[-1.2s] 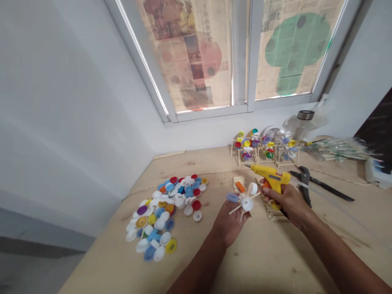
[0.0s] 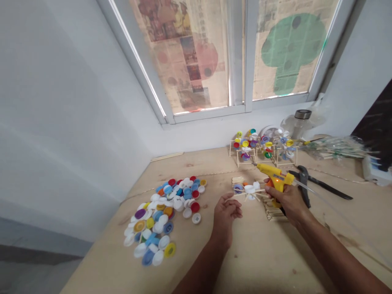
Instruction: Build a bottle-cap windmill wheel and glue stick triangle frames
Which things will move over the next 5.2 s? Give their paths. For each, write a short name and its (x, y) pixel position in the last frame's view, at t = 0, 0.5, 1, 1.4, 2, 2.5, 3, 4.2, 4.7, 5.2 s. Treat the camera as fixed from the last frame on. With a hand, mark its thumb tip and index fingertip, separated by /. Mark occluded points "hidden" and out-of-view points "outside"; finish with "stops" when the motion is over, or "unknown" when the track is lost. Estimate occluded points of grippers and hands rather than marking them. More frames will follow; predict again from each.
bottle-cap windmill wheel with stick spokes: (249, 190) (247, 198) (243, 201) (244, 202) (242, 200) (240, 200) (225, 192) (223, 190) stops
yellow hot glue gun: (278, 177) (269, 180) (261, 181) (266, 178) (263, 181) (262, 181) (265, 175) (257, 189) stops
left hand: (237, 205)/(232, 196) (250, 213)/(247, 195) (246, 210)/(245, 198) (247, 211)/(244, 198) (244, 207)/(239, 197) (243, 206)/(238, 198) (229, 195)/(224, 191) (226, 193)/(222, 191) stops
right hand: (263, 186)/(265, 183) (257, 191)/(260, 188) (253, 192)/(255, 196) (253, 190)/(256, 185) (250, 193)/(255, 194) (249, 192)/(252, 193) (257, 183)/(258, 181) (250, 197)/(251, 193) stops

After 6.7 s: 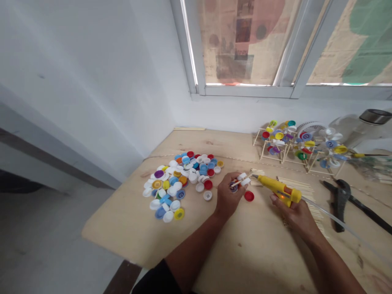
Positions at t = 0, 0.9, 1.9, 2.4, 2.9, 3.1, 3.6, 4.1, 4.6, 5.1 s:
bottle-cap windmill wheel with stick spokes: (243, 180) (243, 180) (242, 179) (241, 179) (241, 179) (241, 178) (240, 178) (240, 178) (236, 175) (242, 178)
yellow hot glue gun: (282, 190) (284, 189) (283, 189) (293, 187) (367, 208) (373, 211) (361, 216) (363, 221) (364, 226) (364, 226)
red bottle cap: (249, 195) (249, 195) (249, 195) (249, 195) (249, 195) (249, 195) (249, 195) (249, 195) (249, 196) (269, 187)
left hand: (245, 186)/(242, 178) (245, 187)/(242, 178) (245, 185)/(241, 177) (244, 184)/(239, 180) (244, 183)/(239, 180) (244, 183)/(238, 180) (243, 183)/(237, 179) (243, 183)/(238, 178) (239, 178)/(234, 173) (245, 184)/(240, 177)
right hand: (271, 196)/(273, 193) (272, 196)/(275, 194) (272, 197)/(275, 198) (279, 193)/(280, 190) (365, 216)/(360, 208) (378, 226)/(371, 210) (373, 234)/(377, 214) (367, 235)/(363, 219) (251, 200)/(250, 194) (269, 192)/(267, 185)

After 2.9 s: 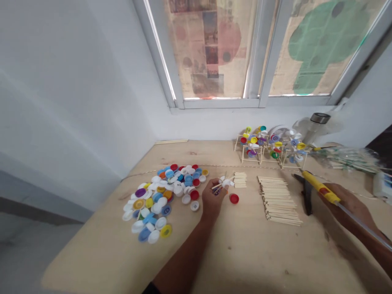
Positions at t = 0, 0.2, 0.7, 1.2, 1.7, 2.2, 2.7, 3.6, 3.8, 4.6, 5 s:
bottle-cap windmill wheel with stick spokes: (225, 183) (225, 182) (224, 182) (224, 182) (219, 180) (225, 182) (229, 183) (230, 186) stops
yellow hot glue gun: (322, 189) (327, 191) (322, 197) (322, 200) stops
red bottle cap: (234, 198) (234, 198) (234, 198) (234, 198) (234, 198) (249, 186) (245, 181) (244, 184) stops
left hand: (227, 187)/(223, 184) (227, 186)/(222, 184) (226, 186)/(222, 184) (227, 186)/(221, 183) (222, 183)/(218, 178) (228, 187)/(223, 182) (231, 190)/(228, 185) (234, 192)/(229, 186) (233, 191)/(230, 186) (231, 190)/(229, 185) (232, 190)/(231, 187)
right hand: (324, 196)/(321, 191) (335, 203)/(329, 191) (333, 211)/(333, 193) (326, 211)/(323, 200) (236, 202)/(235, 196) (250, 191)/(249, 185) (247, 187)/(243, 178) (246, 189)/(242, 188) (247, 189)/(242, 189) (247, 191)/(243, 185) (244, 192)/(242, 189)

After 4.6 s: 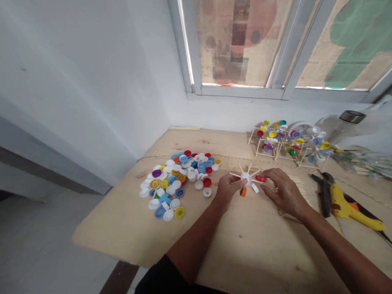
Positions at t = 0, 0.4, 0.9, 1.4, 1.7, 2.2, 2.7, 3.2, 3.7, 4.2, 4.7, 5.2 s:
bottle-cap windmill wheel with stick spokes: (246, 179) (246, 180) (246, 180) (247, 181) (247, 180) (252, 186) (254, 184) (251, 182) (247, 178) (246, 178) (246, 178) (242, 176)
yellow hot glue gun: (346, 206) (346, 206) (346, 206) (346, 206) (346, 206) (346, 206) (346, 206) (346, 206) (346, 206) (342, 205) (341, 206) (361, 187)
red bottle cap: (261, 178) (262, 180) (261, 180) (261, 181) (261, 181) (262, 188) (261, 191) (259, 194) (254, 190) (254, 188) (254, 187) (250, 184)
left hand: (248, 181)/(244, 177) (249, 182)/(246, 179) (248, 181)/(247, 179) (249, 183)/(248, 180) (250, 182)/(247, 179) (255, 193)/(252, 183) (255, 191)/(251, 179) (254, 188)/(251, 183) (248, 184)/(244, 182) (249, 182)/(243, 177) (248, 181)/(242, 177) (246, 181)/(240, 176)
right hand: (264, 185)/(259, 179) (260, 185)/(258, 182) (261, 185)/(257, 182) (261, 186)/(256, 182) (260, 186)/(257, 181) (262, 188)/(258, 177) (259, 188)/(258, 184) (256, 187)/(256, 182) (272, 182)/(268, 175) (357, 213)/(348, 203) (351, 216)/(343, 204) (339, 189)/(337, 190)

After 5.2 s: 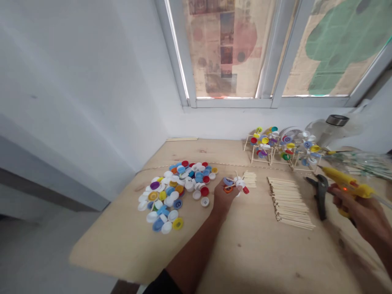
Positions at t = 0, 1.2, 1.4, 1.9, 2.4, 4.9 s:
bottle-cap windmill wheel with stick spokes: (238, 183) (240, 185) (240, 185) (240, 185) (240, 185) (228, 175)
yellow hot glue gun: (349, 186) (278, 197) (277, 197) (277, 197) (276, 196) (322, 197)
red bottle cap: (246, 190) (247, 189) (247, 189) hidden hidden (237, 180)
left hand: (242, 187)/(236, 183) (244, 190)/(237, 184) (245, 190)/(238, 184) (244, 190)/(237, 184) (244, 190)/(238, 184) (232, 178)/(227, 177)
right hand: (330, 190)/(330, 191) (269, 204)/(270, 211) (269, 203)/(271, 213) (270, 203)/(273, 213) (269, 203)/(273, 213) (275, 201)/(271, 193)

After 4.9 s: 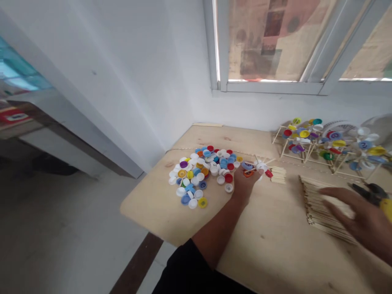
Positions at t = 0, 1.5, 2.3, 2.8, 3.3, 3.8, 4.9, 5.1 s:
bottle-cap windmill wheel with stick spokes: (259, 166) (250, 164) (251, 165) (258, 172) (266, 177) stops
red bottle cap: (269, 173) (261, 171) (261, 173) (267, 181) (273, 187) (272, 188) (272, 191) (272, 192)
white bottle cap: (228, 188) (261, 197) (263, 199) (284, 182) (281, 182) (278, 184) stops
red bottle cap: (228, 178) (264, 188) stops
left hand: (264, 170)/(256, 167) (254, 167)/(248, 165) (255, 169)/(249, 166) (261, 177)/(254, 170) (269, 182)/(261, 175) (268, 181)/(261, 177) (268, 180)/(263, 180) (268, 179)/(264, 180)
right hand: (311, 203)/(306, 193) (267, 193)/(262, 189) (264, 201)/(259, 192) (285, 185)/(283, 183) (284, 186)/(280, 185) (278, 192)/(276, 183) (278, 191)/(274, 185) (277, 191)/(273, 186)

